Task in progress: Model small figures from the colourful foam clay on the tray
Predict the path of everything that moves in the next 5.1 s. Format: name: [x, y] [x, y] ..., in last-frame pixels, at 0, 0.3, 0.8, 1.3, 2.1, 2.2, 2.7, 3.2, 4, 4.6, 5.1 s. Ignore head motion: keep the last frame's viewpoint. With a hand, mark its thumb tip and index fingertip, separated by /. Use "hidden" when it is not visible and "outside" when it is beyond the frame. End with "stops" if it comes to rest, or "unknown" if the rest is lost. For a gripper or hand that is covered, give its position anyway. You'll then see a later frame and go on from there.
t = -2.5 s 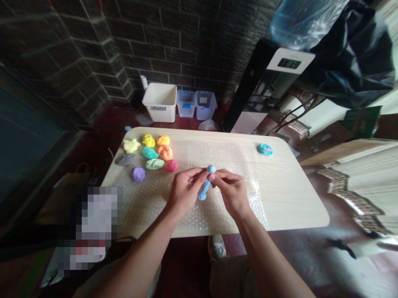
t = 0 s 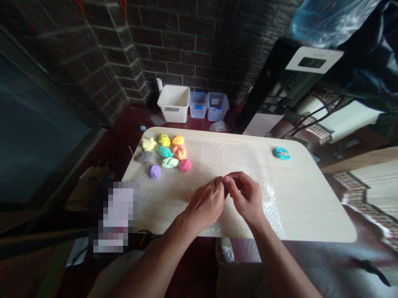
light blue bone-shaped clay piece: [225, 183] [223, 183] [225, 184] [229, 185] [225, 188] [226, 185] [226, 185] [214, 181] [203, 183] [212, 182] [224, 180]
left hand: [224, 189]/[226, 190] [218, 186]/[224, 187] [222, 187]/[227, 190] [226, 190]/[231, 193] [230, 192]/[230, 185] [230, 191]/[230, 186] [228, 191]/[231, 195] [223, 175]/[221, 175] [223, 174]/[203, 186] [224, 176]/[218, 186] [227, 184]/[226, 192]
right hand: [224, 179]/[223, 180] [226, 178]/[221, 180] [229, 178]/[225, 183] [235, 179]/[229, 182] [235, 179]/[230, 181] [238, 178]/[233, 180] [234, 178]/[228, 179] [248, 172]/[241, 169] [243, 173]/[233, 173] [241, 173]/[232, 174] [231, 178]/[224, 174]

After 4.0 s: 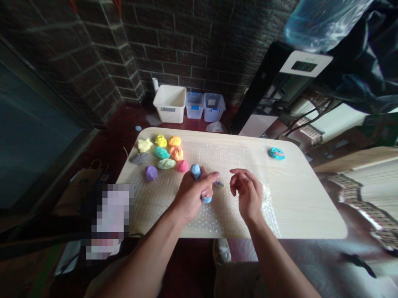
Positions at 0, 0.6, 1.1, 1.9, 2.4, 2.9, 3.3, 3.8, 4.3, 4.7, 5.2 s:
light blue bone-shaped clay piece: [201, 184] [210, 183] [222, 181] [218, 181] [221, 180] [222, 183] [221, 179] [220, 178] [217, 179] [215, 176] [214, 177]
left hand: [222, 174]/[201, 187] [222, 176]/[216, 187] [225, 185]/[224, 193] [216, 185]/[219, 189] [216, 184]/[220, 188] [217, 186]/[222, 190] [219, 184]/[222, 190] [217, 182]/[219, 189] [212, 184]/[219, 187] [217, 178]/[218, 187] [214, 182]/[218, 184]
right hand: [240, 174]/[231, 173] [238, 173]/[229, 174] [229, 178]/[222, 175] [224, 185]/[218, 177] [223, 183]/[220, 174] [224, 184]/[218, 178] [223, 183]/[221, 169] [222, 182]/[218, 170] [221, 185]/[214, 171] [220, 187]/[219, 167] [224, 192]/[218, 171]

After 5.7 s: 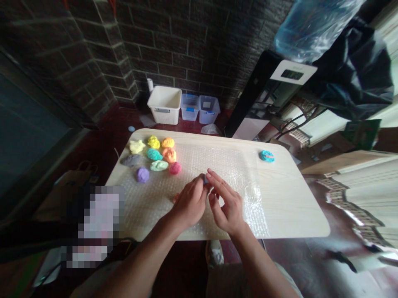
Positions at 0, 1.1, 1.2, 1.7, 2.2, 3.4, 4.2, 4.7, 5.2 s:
light blue bone-shaped clay piece: [206, 180] [211, 189] [213, 186] [210, 192] [209, 194] [210, 193] [210, 186] stops
left hand: [208, 184]/[210, 190] [222, 183]/[218, 184] [221, 182]/[217, 183] [220, 183]/[220, 186] [220, 184]/[218, 187] [222, 186]/[213, 180] [216, 189]/[214, 178] [215, 189]/[217, 189] [218, 191]/[220, 192]
right hand: [213, 196]/[206, 176] [223, 179]/[218, 174] [223, 180]/[219, 173] [222, 180]/[220, 173] [224, 182]/[221, 174] [222, 183]/[219, 178] [219, 181]/[219, 177] stops

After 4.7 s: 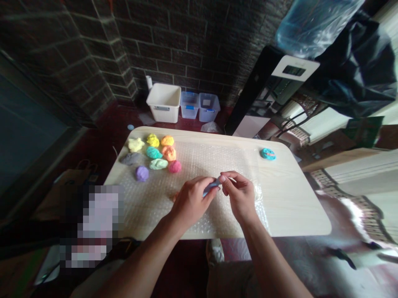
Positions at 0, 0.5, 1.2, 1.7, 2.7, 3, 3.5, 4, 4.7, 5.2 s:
light blue bone-shaped clay piece: [212, 185] [214, 186] [209, 179] [200, 186] [189, 188] [191, 188] [201, 184] [190, 189] [189, 189] [206, 186]
left hand: [216, 187]/[218, 188] [219, 190]/[221, 191] [214, 175]/[209, 176] [219, 181]/[203, 181] [212, 176]/[190, 187] [214, 178]/[193, 186] [211, 178]/[212, 173] [214, 183]/[195, 187] [212, 179]/[195, 190] [212, 189]/[209, 195]
right hand: [220, 178]/[221, 176] [220, 177]/[221, 174] [236, 171]/[226, 168] [235, 171]/[224, 170] [232, 172]/[223, 171] [232, 172]/[223, 171] [232, 171]/[223, 171] [231, 171]/[223, 171] [230, 172]/[221, 171] [219, 183]/[214, 176]

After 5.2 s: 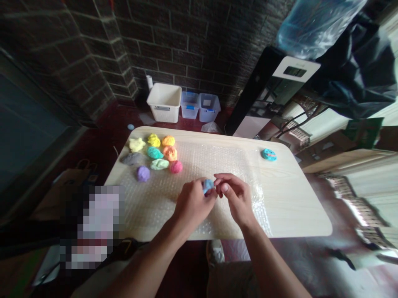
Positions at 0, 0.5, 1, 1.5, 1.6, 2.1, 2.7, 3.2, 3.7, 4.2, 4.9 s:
light blue bone-shaped clay piece: [208, 186] [213, 188] [218, 183] [215, 184] [214, 182] [216, 182] [217, 183] [217, 185] [216, 181] stops
left hand: [214, 190]/[211, 196] [216, 196]/[216, 197] [220, 186]/[220, 197] [219, 187]/[217, 179] [218, 186]/[216, 179] [218, 187]/[214, 175] [217, 186]/[215, 179] [216, 186]/[215, 182] [215, 183]/[216, 178] [217, 186]/[216, 176] [215, 181]/[211, 178]
right hand: [221, 183]/[216, 176] [211, 185]/[212, 184] [222, 178]/[218, 175] [225, 179]/[222, 175] [226, 180]/[223, 175] [221, 188]/[221, 181] [219, 191]/[221, 182] [216, 191]/[217, 184] [220, 186]/[219, 180] [219, 186]/[220, 181] [218, 191]/[219, 179]

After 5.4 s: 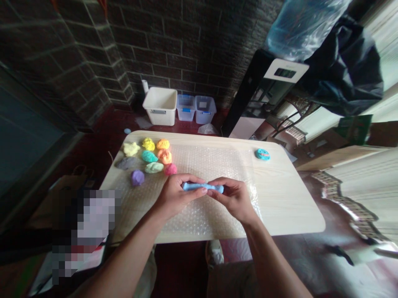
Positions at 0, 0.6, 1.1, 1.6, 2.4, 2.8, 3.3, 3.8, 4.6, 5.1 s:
light blue bone-shaped clay piece: [203, 186] [205, 189] [203, 187] [204, 189] [201, 187] [201, 187] [208, 183] [215, 184] [213, 186] [207, 206]
left hand: [208, 189]/[205, 184] [208, 192]/[209, 190] [206, 189]/[209, 187] [206, 190]/[210, 190] [205, 189]/[207, 188] [208, 187]/[210, 186] [204, 180]/[203, 174] [208, 186]/[207, 179] [191, 169]/[192, 165] [151, 166]/[159, 166]
right hand: [208, 195]/[209, 186] [214, 191]/[213, 179] [211, 190]/[211, 181] [212, 191]/[210, 184] [211, 191]/[210, 183] [214, 186]/[212, 184] [219, 184]/[219, 178] [212, 191]/[214, 184] [210, 192]/[212, 185] [212, 209]/[211, 197]

